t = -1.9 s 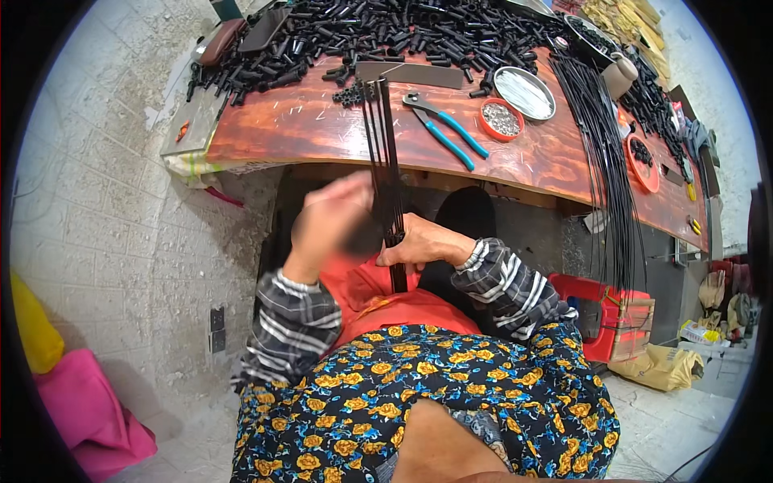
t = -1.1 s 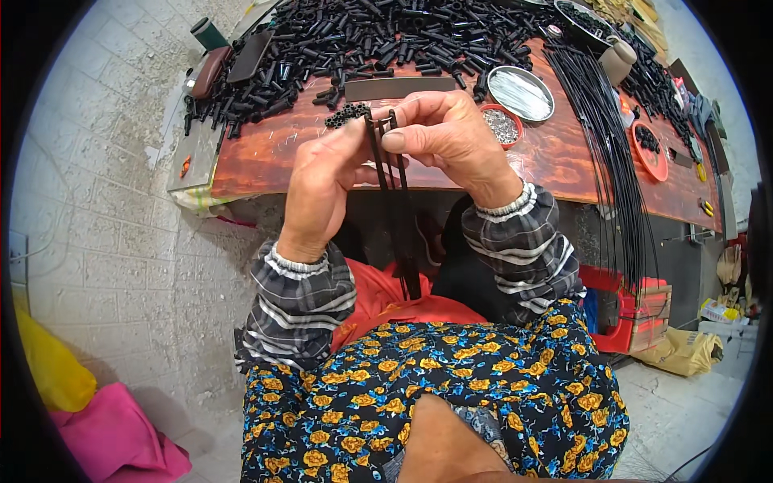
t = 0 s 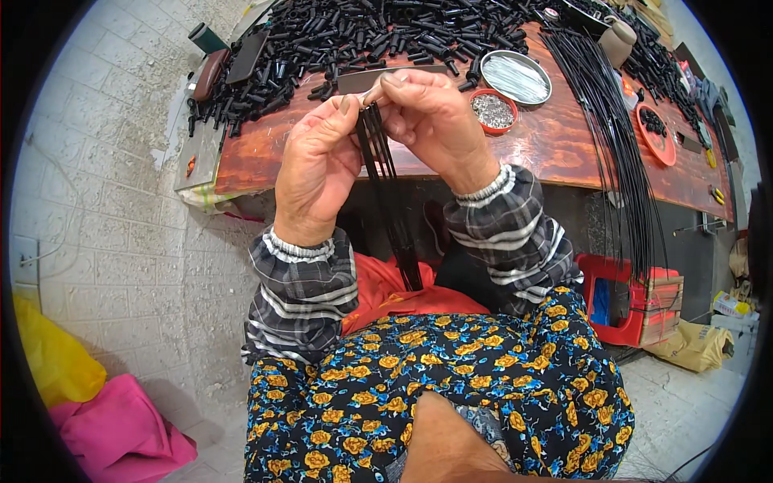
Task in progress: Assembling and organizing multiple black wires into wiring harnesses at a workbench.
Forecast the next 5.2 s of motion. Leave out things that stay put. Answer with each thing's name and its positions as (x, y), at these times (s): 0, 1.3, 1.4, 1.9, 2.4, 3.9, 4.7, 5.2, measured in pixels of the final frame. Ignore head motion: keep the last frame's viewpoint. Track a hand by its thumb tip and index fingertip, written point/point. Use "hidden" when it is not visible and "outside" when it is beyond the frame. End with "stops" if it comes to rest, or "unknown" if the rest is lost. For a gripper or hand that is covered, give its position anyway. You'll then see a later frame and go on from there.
black plastic cap: hidden hidden hidden hidden hidden (342, 83) (333, 102) (331, 103)
left hand: (347, 95)/(372, 92) (319, 110)/(338, 107) (313, 110)/(327, 107) (312, 107)/(327, 110) (314, 108)/(334, 99) (319, 67)/(349, 64) (311, 91)/(333, 79) (305, 87)/(330, 76)
right hand: (391, 76)/(374, 91) (351, 143)/(357, 139) (345, 142)/(353, 138) (360, 133)/(359, 127) (366, 113)/(355, 111) (353, 138)/(346, 141) (344, 138)/(350, 145) (344, 141)/(353, 147)

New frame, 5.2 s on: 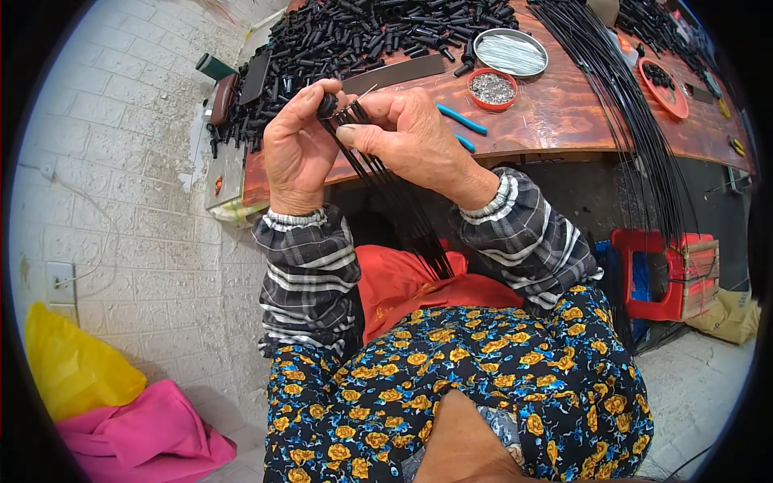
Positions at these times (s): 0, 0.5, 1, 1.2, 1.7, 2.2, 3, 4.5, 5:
bundle of thin black rods: (390, 191) (392, 192) (394, 188) (396, 186) (391, 197) (390, 211) (385, 211) (409, 191) (380, 161)
black plastic cap: (327, 105) (332, 103) (336, 104) (341, 101) (333, 118) (331, 132) (327, 132) (382, 96) (312, 66)
left hand: (300, 95)/(322, 81) (310, 92)/(329, 85) (333, 108)/(342, 87) (335, 106)/(343, 86) (321, 122)/(342, 98) (307, 143)/(340, 109) (313, 147)/(333, 108) (375, 107)/(380, 97) (329, 84)/(335, 64)
right hand: (344, 137)/(354, 141) (345, 131)/(359, 138) (349, 124)/(367, 135) (351, 124)/(358, 129) (345, 136)/(372, 146) (339, 164)/(372, 163) (337, 162)/(350, 163) (391, 122)/(386, 131) (378, 185)/(371, 170)

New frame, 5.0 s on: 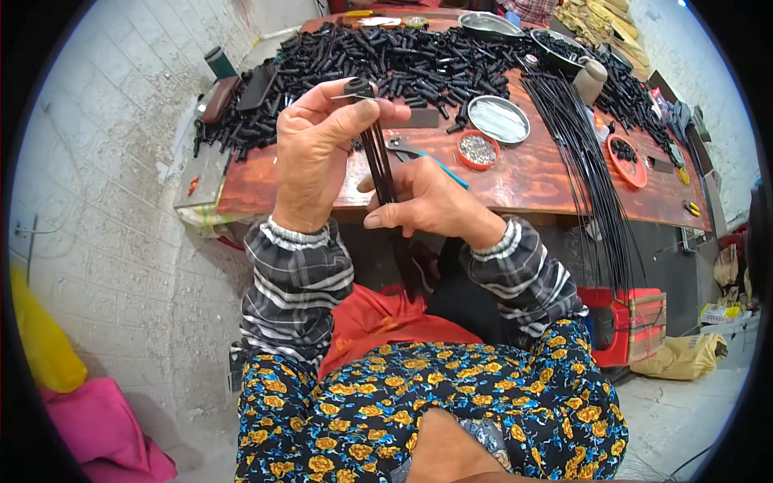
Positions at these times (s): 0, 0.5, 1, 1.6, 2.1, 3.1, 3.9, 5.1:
bundle of thin black rods: (385, 191) (388, 227) (373, 210) (372, 208) (327, 210) (371, 261) (363, 276) (365, 265)
black plastic cap: (359, 89) (363, 174) (364, 180) (367, 190) (316, 194) (333, 210) (350, 244) (381, 252)
blue-handled pliers: (428, 161) (428, 161) (428, 161) (428, 161) (416, 156) (382, 212) (405, 239) (436, 259)
left hand: (370, 110)/(376, 94) (330, 157)/(388, 190) (338, 165)/(378, 193) (340, 173)/(377, 203) (270, 184)/(332, 212) (302, 194)/(356, 190) (380, 258)/(376, 226) (402, 274)/(401, 223)
right hand: (373, 214)/(365, 200) (383, 243)/(371, 232) (385, 186)/(390, 171) (396, 196)/(385, 186) (414, 174)/(426, 157) (413, 225)/(391, 187) (440, 259)/(416, 233) (463, 298)/(462, 291)

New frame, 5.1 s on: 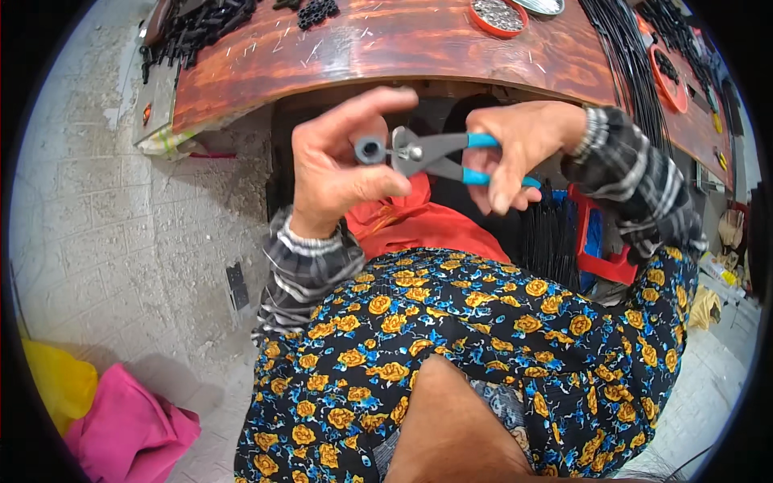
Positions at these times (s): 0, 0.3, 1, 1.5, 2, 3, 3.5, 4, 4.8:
bundle of thin black rods: (349, 168) (349, 164) (348, 166) (354, 169) (354, 168) (356, 165) (355, 165) (335, 147) (372, 124)
black plastic cap: (370, 150) (290, 133) (301, 112) (313, 114) (312, 114) (316, 111) (314, 112) (259, 122) (343, 77)
blue-handled pliers: (452, 157) (419, 139) (380, 100) (386, 95) (388, 94) (388, 93) (389, 98) (480, 2) outside
left hand: (403, 179)/(398, 106) (356, 122)/(355, 84) (236, 95)/(347, 70) (249, 95)/(354, 77) (251, 95)/(354, 78) (256, 92)/(359, 80) (253, 95)/(352, 79) (204, 121)/(298, 86) (314, 82)/(365, 79)
right hand: (487, 209)/(483, 195) (446, 153)/(438, 122) (414, 109)/(395, 66) (413, 87)/(409, 49) (411, 89)/(424, 66) (425, 99)/(410, 68) (414, 104)/(416, 78) (475, 28)/(487, 19) (501, 11)/(499, 4)

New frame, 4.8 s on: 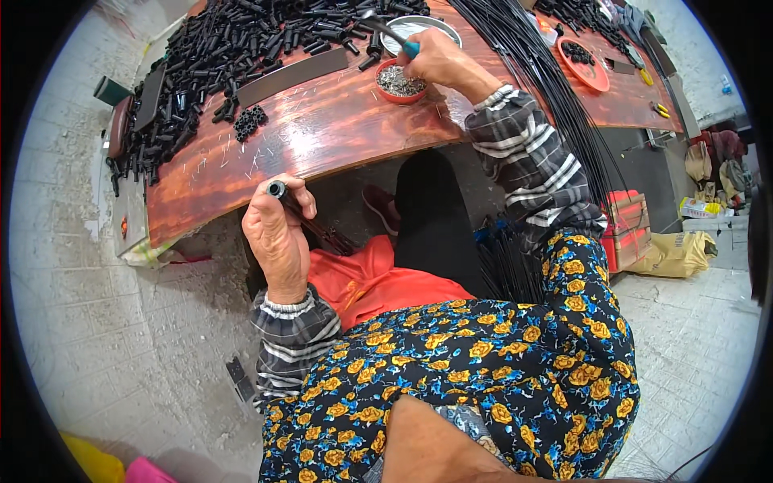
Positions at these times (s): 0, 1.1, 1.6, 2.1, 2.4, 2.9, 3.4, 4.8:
bundle of thin black rods: (310, 223) (327, 241) (327, 238) (324, 238) (328, 236) (327, 245) (314, 251) (311, 254)
black plastic cap: (278, 190) (297, 203) (299, 201) (300, 205) (305, 201) (287, 209) (270, 214) (273, 213)
blue-handled pliers: (400, 40) (377, 152) (361, 153) (348, 144) (351, 139) (329, 156) (331, 196) (324, 193)
left hand: (255, 202)/(298, 184) (269, 216)/(305, 185) (273, 213)/(305, 182) (281, 216)/(307, 185) (289, 212)/(309, 180) (248, 193)/(306, 166) (226, 198)/(301, 184) (231, 196)/(308, 188)
right hand: (407, 72)/(405, 65) (329, 192)/(324, 167) (321, 197)/(315, 171) (317, 192)/(310, 171) (319, 189)/(316, 172) (307, 197)/(316, 196) (361, 196)/(349, 177) (360, 186)/(362, 174)

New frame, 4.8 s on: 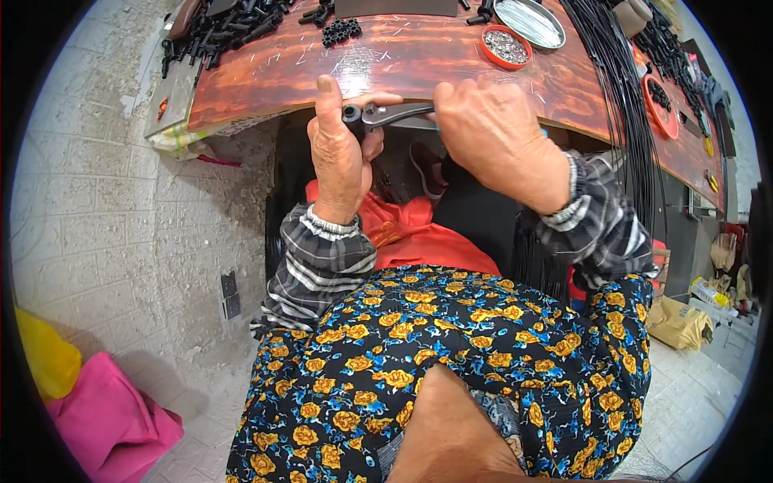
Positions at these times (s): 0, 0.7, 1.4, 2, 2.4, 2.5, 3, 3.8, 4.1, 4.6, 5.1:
bundle of thin black rods: (377, 169) (244, 141) (220, 236) (262, 232) (270, 223) (269, 231) (278, 257) hidden hidden hidden hidden
black plastic cap: (351, 115) (137, 130) hidden hidden hidden hidden hidden hidden hidden hidden hidden
blue-handled pliers: (411, 115) (435, 56) (455, 63) stops
bundle of thin black rods: hidden hidden hidden hidden hidden hidden hidden hidden hidden (620, 38) (607, 82)
left hand: (315, 80)/(394, 105) (118, 145)/(149, 111) (197, 176)/(208, 175) (257, 202)/(262, 214) (287, 222)/(291, 227) (286, 229)/(289, 232) (294, 264)/(297, 268) (360, 311)/(362, 314) (339, 275)/(339, 276) (268, 198)/(270, 193) (304, 140)/(307, 130)
right hand: (446, 122)/(454, 111) (469, 61)/(477, 59) (618, 83)/(640, 96) (595, 92)/(621, 97) (634, 94)/(647, 101) (630, 94)/(642, 96) (643, 93)/(654, 94) (666, 78)/(677, 86) (676, 110)/(685, 114) (672, 37)/(677, 47) unknown

